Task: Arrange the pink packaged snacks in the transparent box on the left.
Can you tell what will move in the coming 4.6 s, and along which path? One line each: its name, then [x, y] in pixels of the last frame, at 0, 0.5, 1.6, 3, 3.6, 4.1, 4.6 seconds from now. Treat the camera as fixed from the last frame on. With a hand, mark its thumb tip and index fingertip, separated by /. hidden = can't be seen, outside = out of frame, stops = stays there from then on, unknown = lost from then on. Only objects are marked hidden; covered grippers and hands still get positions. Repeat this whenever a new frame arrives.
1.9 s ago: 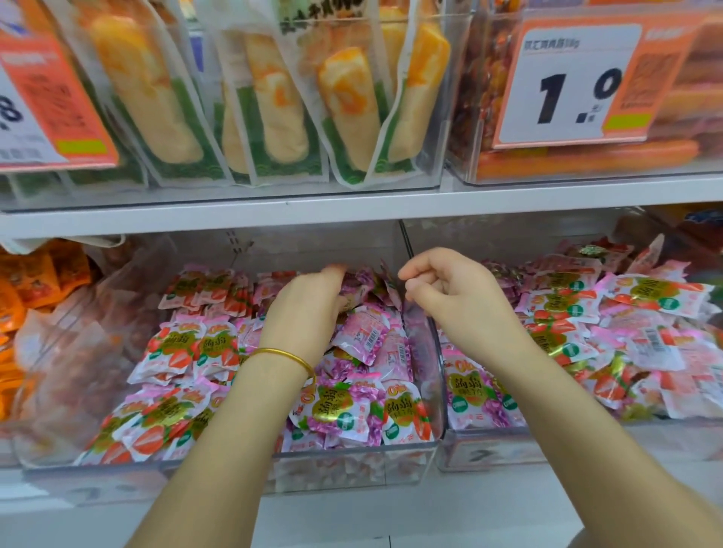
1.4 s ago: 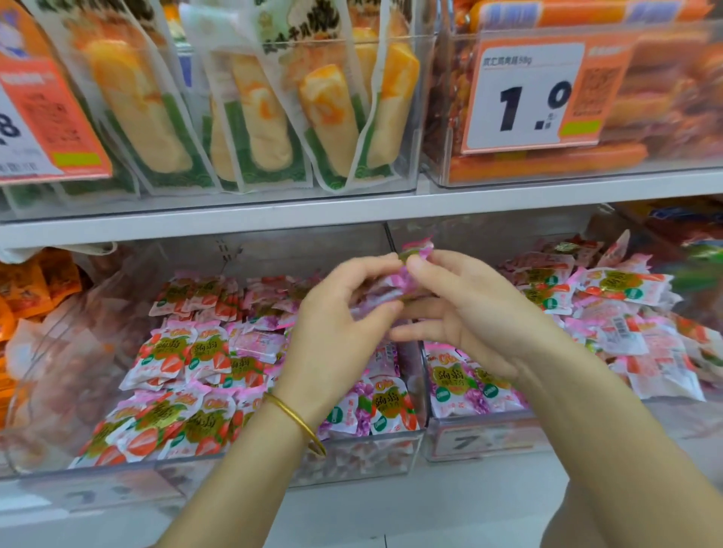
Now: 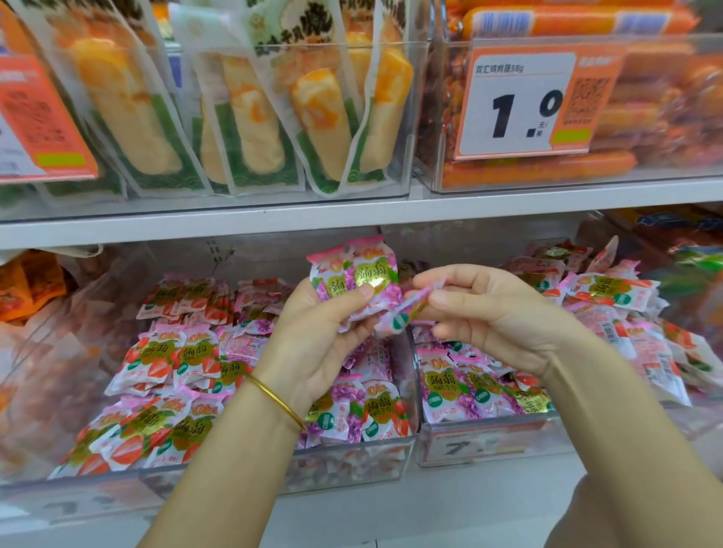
bunch of pink grape jelly packets: [364, 282] [430, 282] [440, 254] [435, 267] [454, 272] stops
left hand: [376, 293]/[366, 286] [425, 292]/[409, 262] [405, 273]/[401, 257] [404, 273]/[400, 255] [407, 267]/[401, 261] [404, 281]/[408, 267] [408, 283]/[416, 269]
right hand: [431, 302]/[412, 288] [450, 257]/[436, 247] [439, 239]/[437, 237] [432, 284]/[428, 285] [493, 338]/[490, 288] [498, 345]/[507, 301] [504, 324]/[498, 284]

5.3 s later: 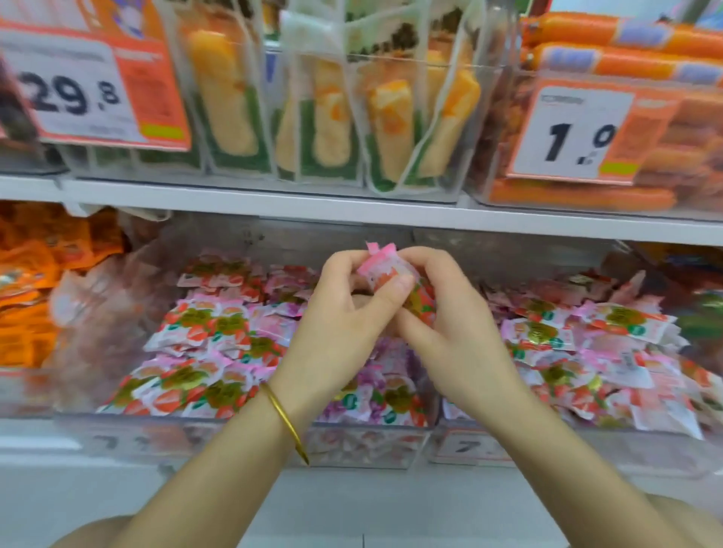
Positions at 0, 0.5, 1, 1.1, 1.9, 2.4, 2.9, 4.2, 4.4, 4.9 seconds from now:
bunch of pink strawberry jelly packets: [395, 282] [222, 309] [232, 336] [232, 337] [225, 357] [208, 365] [247, 351] hidden hidden hidden
bunch of pink grape jelly packets: hidden hidden hidden hidden hidden hidden hidden [373, 372] [366, 364] [357, 332]
left hand: [414, 278]/[397, 260] [223, 292]/[234, 268] [191, 352]/[175, 322] [183, 361]/[173, 329] [173, 385]/[171, 381] [168, 348]/[180, 346] [187, 375]/[210, 342] [316, 362]/[284, 361] [321, 370]/[294, 349] [315, 352]/[304, 335]
right hand: [388, 302]/[387, 263] [231, 299]/[233, 278] [242, 313]/[258, 296] [243, 312]/[259, 294] [234, 327]/[254, 309] [200, 349]/[216, 337] [244, 325]/[247, 302] [333, 341]/[341, 332] [323, 340]/[340, 332] [342, 300]/[366, 307]

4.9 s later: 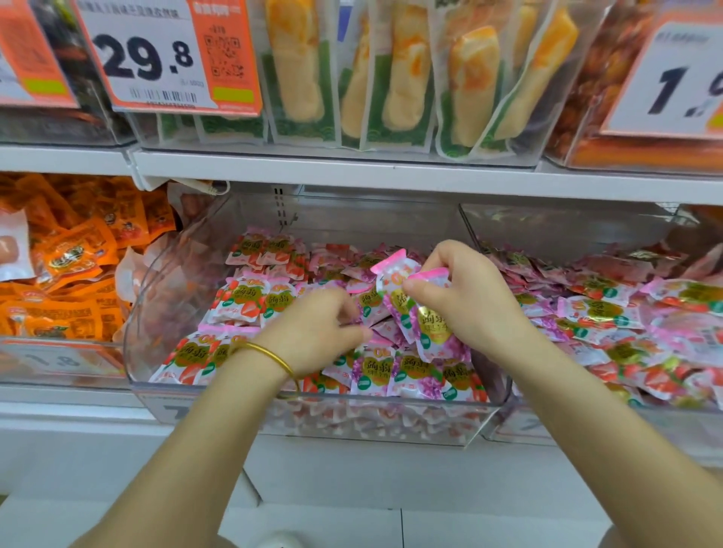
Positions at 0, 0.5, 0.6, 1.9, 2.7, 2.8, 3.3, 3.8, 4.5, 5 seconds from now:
bunch of pink grape jelly packets: [418, 307] [416, 306] [418, 307] [621, 322] [585, 271] [557, 276] [583, 272] [553, 252] [524, 252] [558, 250]
pink grape jelly packet: [373, 371] [372, 358] [364, 327] hidden hidden hidden hidden hidden hidden hidden
left hand: [371, 328]/[357, 311] [385, 347]/[355, 298] [384, 316]/[355, 282] [522, 269]/[542, 261] [506, 258]/[520, 238] [505, 258]/[518, 237] [503, 258]/[515, 238] [503, 260]/[518, 245] stops
right hand: [401, 275]/[428, 282] [405, 268]/[426, 271] [405, 267]/[423, 252] [589, 280]/[604, 260] [568, 244]/[571, 245] [540, 248]/[546, 250] [563, 240]/[564, 246] [535, 227]/[547, 247] [517, 264]/[505, 241] [581, 288]/[587, 273]

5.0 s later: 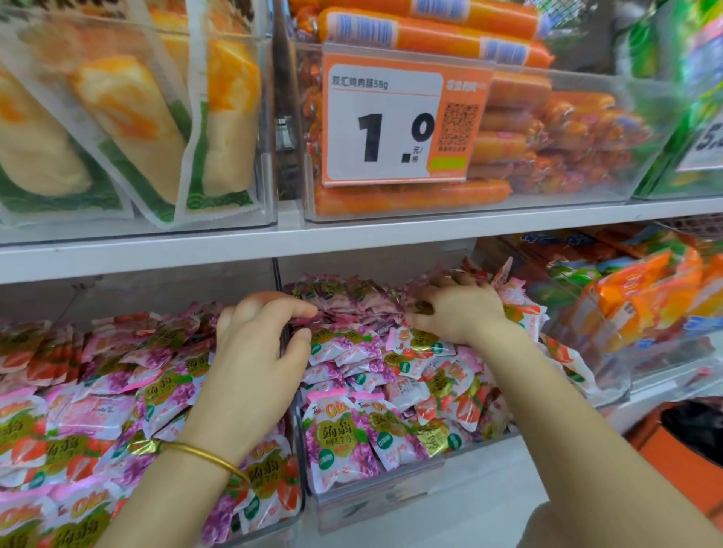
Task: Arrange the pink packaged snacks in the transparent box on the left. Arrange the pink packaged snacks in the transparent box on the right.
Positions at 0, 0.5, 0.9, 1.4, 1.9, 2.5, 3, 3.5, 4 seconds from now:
bunch of pink strawberry jelly packets: hidden hidden hidden hidden hidden [468, 360] [468, 347] [450, 326] [253, 408]
left hand: [302, 321]/[318, 300] [301, 322]/[320, 302] [427, 295]/[432, 284] [469, 307]/[461, 310] [464, 302]/[454, 305] [483, 412]/[475, 326] [464, 385]/[452, 337] [449, 333]/[462, 308] [272, 406]/[271, 361]
right hand: [406, 316]/[414, 296] [430, 327]/[427, 318] [444, 302]/[444, 304] [494, 286]/[474, 270] [500, 268]/[481, 260] [501, 352]/[484, 343] [524, 309]/[498, 298] [502, 279]/[474, 273] [235, 380]/[229, 349]

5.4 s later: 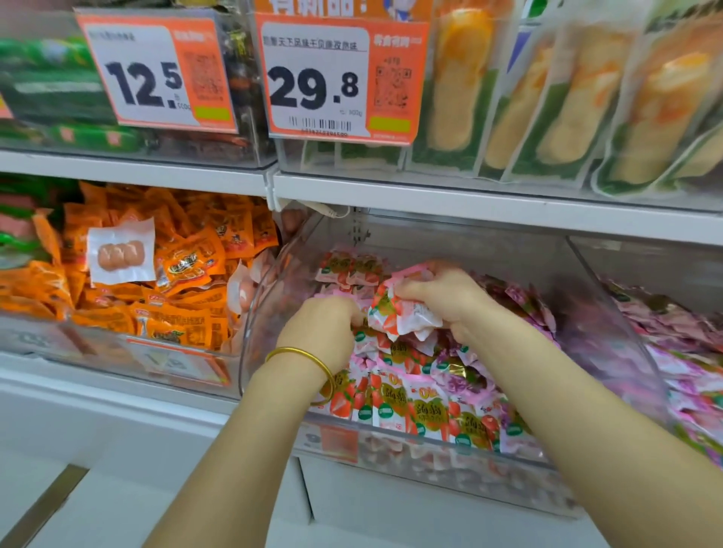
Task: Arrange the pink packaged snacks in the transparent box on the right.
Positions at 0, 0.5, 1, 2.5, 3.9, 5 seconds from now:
bunch of pink strawberry jelly packets: [403, 305] [374, 314] [396, 301] [379, 321] [356, 317] [356, 317]
bunch of pink grape jelly packets: hidden hidden hidden hidden [593, 324] outside
left hand: [334, 317]/[357, 309] [322, 324]/[347, 308] [379, 285]/[372, 295] [370, 311]/[378, 298] [579, 320]/[598, 301] [674, 325]/outside
right hand: [391, 288]/[402, 285] [353, 304]/[373, 286] [393, 285]/[388, 282] [394, 337]/[406, 310] [580, 323]/[619, 260] [712, 391]/[711, 361]

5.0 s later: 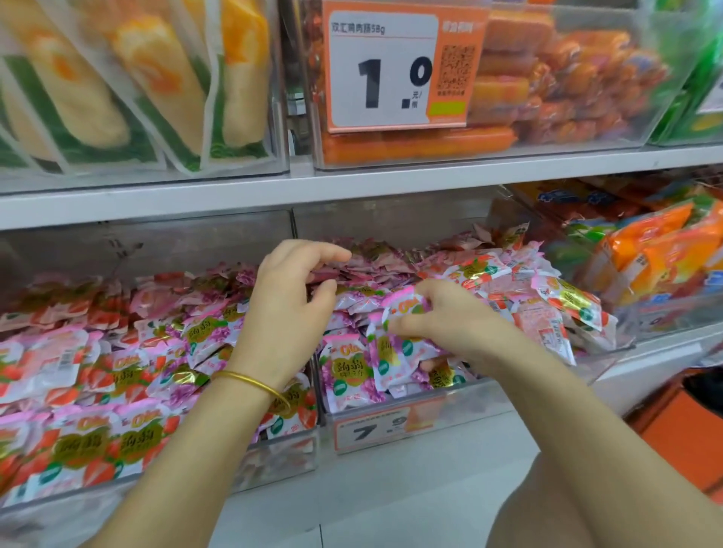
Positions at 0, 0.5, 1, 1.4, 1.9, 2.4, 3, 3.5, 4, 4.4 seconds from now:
bunch of pink grape jelly packets: [398, 337] [406, 314] [368, 360] [368, 360] [368, 360] [368, 360] hidden hidden hidden hidden
bunch of pink strawberry jelly packets: hidden hidden hidden hidden [413, 296] [404, 245] [173, 302] outside outside [21, 362]
pink strawberry jelly packet: hidden hidden hidden hidden hidden hidden [224, 315] [125, 340] [114, 439] [111, 443]
left hand: [330, 277]/[355, 252] [307, 279]/[337, 253] [339, 287]/[365, 272] [365, 286]/[386, 280] [367, 293]/[385, 284] [376, 243]/[362, 230] [178, 295]/[188, 262] outside outside [23, 366]/[35, 296]
right hand: [383, 320]/[398, 292] [394, 302]/[394, 290] [446, 277]/[439, 271] [411, 349]/[397, 291] [427, 292]/[424, 290] [432, 255]/[414, 220] [223, 334]/[198, 284] [136, 304]/[163, 313] [129, 427]/[126, 393] [58, 322]/[56, 337]

